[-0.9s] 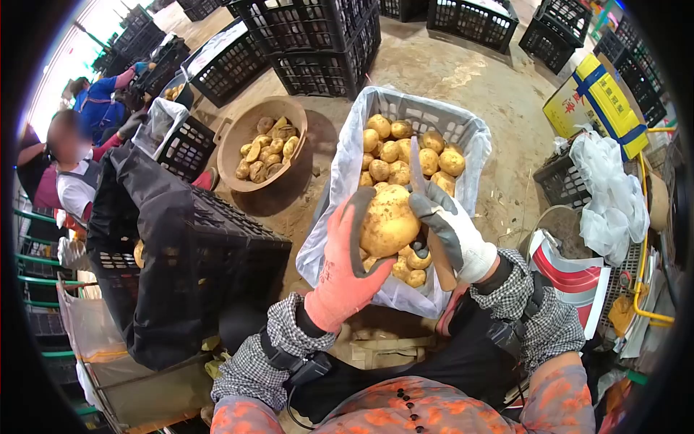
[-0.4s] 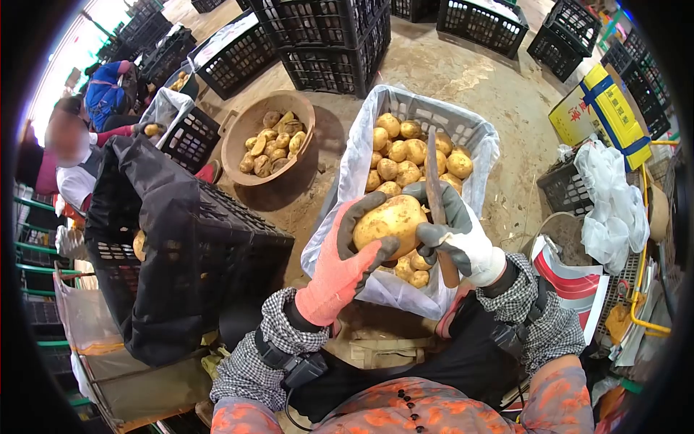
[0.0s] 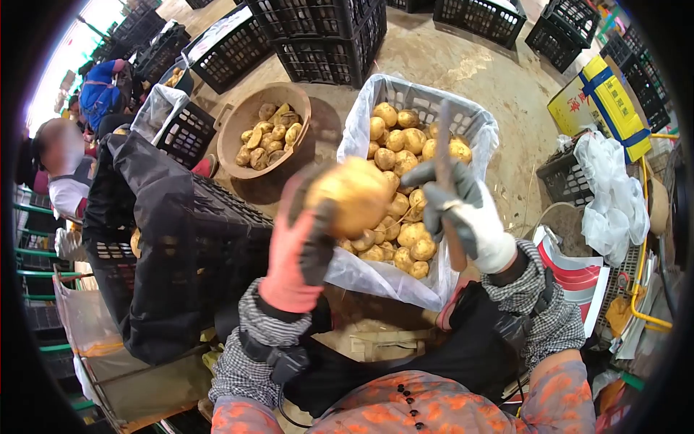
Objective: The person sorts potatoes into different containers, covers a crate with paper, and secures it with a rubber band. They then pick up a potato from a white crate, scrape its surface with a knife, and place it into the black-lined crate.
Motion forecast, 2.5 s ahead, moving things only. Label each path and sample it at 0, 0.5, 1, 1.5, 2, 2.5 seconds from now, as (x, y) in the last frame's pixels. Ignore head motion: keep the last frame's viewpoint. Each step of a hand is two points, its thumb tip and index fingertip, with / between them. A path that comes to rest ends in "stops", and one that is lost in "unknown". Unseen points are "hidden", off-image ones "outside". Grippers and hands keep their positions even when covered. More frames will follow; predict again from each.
knife with wooden handle: (448, 190) (438, 199) (521, 170) (542, 168) (517, 182) (422, 203)
large yellow potato: (349, 197) (388, 218) (136, 234) hidden hidden hidden
large yellow potato: hidden hidden hidden hidden (414, 225) (378, 198)
left hand: (329, 205)/(327, 167) (382, 255)/(369, 190) (197, 189)/(226, 153) (422, 261)/(422, 245) (405, 213)/(415, 203) (400, 243)/(360, 164)
right hand: (433, 188)/(422, 173) (416, 193)/(408, 191) (525, 143)/(485, 146) (540, 145)/(517, 148) (519, 151)/(492, 155) (424, 203)/(418, 227)

